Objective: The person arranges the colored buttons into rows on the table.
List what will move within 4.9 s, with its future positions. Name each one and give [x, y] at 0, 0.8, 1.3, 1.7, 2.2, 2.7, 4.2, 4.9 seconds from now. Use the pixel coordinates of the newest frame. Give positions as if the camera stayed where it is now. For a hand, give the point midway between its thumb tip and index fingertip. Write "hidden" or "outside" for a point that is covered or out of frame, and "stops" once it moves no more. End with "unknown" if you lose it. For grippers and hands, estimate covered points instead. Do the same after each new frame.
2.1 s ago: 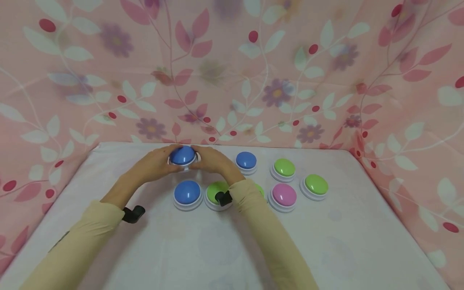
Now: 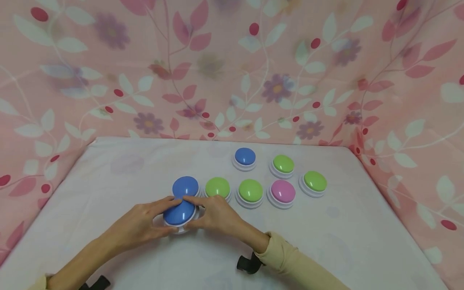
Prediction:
blue round button: [179, 214] [183, 222] stops
left hand: [176, 217] [181, 225] [179, 225] [180, 225] [178, 226] [181, 212] [237, 154] [244, 154]
right hand: [181, 214] [184, 222] [184, 222] [184, 222] [185, 222] [195, 207] [249, 154] [247, 160]

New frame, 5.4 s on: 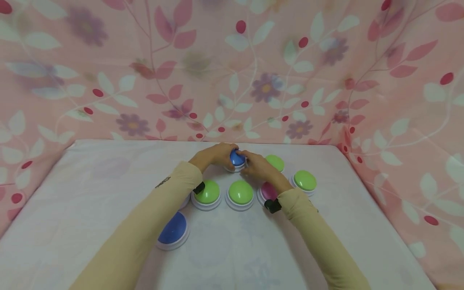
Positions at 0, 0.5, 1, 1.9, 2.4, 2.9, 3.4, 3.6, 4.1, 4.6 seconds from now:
blue round button: [237, 160] [238, 160] [236, 160] [228, 154] [222, 155] [217, 166] [216, 187] [215, 201] [211, 219] [209, 226]
left hand: [235, 160] [235, 160] [234, 159] [227, 154] [221, 155] [215, 168] [210, 198] [208, 214] [204, 237] [201, 244]
right hand: [237, 162] [237, 162] [236, 163] [228, 158] [223, 157] [220, 167] [220, 189] [219, 202] [215, 222] [212, 229]

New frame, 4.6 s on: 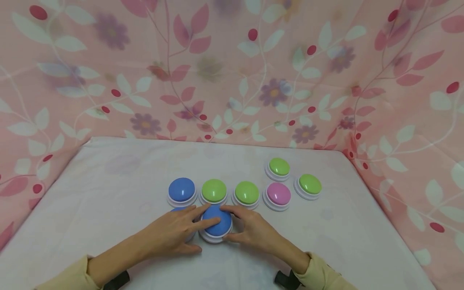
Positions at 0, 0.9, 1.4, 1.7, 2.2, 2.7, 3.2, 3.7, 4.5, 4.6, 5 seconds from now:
left hand: [209, 239] [208, 240] [210, 235] [217, 223] [244, 199] [269, 169] [276, 160] [277, 166] [276, 174] stops
right hand: [219, 225] [218, 228] [222, 225] [229, 216] [262, 188] [283, 165] [287, 157] [281, 161] [277, 167] stops

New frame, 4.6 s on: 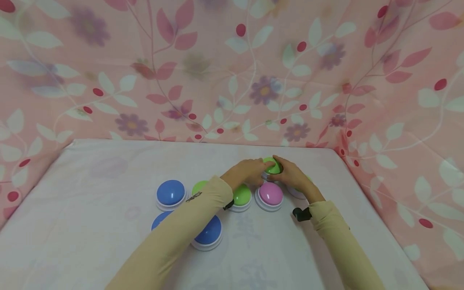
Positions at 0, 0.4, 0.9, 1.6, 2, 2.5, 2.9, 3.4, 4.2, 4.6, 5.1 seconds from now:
green round button: [271, 168] [271, 166] [269, 158] [251, 163] [243, 164] [245, 171] [245, 180] [245, 193] [245, 221] [244, 228] [244, 231]
left hand: [268, 174] [268, 172] [265, 166] [246, 168] [240, 171] [242, 178] [240, 189] [240, 203] [241, 235] [241, 241] [240, 243]
right hand: [269, 166] [269, 165] [267, 159] [248, 162] [242, 164] [244, 171] [244, 181] [243, 193] [244, 221] [243, 228] [242, 232]

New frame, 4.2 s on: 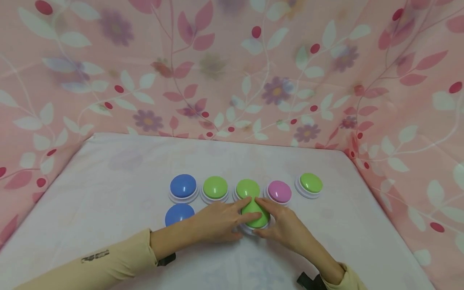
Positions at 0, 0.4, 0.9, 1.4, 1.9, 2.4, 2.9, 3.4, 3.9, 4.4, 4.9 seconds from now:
green round button: [254, 216] [253, 223] [253, 226] stops
left hand: [250, 230] [250, 236] [249, 237] [249, 237] [252, 232] [272, 221] [286, 206] [299, 189] [308, 181] stops
right hand: [253, 217] [252, 223] [251, 227] [253, 226] [261, 220] [281, 204] [302, 196] [313, 186] [310, 181] stops

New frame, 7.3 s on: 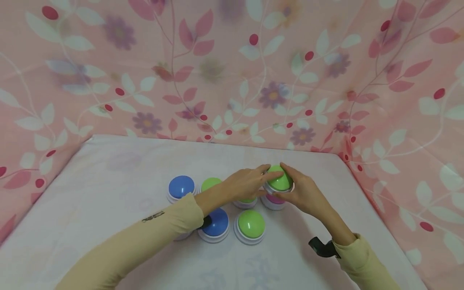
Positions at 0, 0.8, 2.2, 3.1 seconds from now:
green round button: [278, 180] [285, 201] [284, 225] [283, 225]
left hand: [274, 186] [280, 209] [282, 234] [277, 229]
right hand: [277, 180] [283, 202] [281, 225] [279, 223]

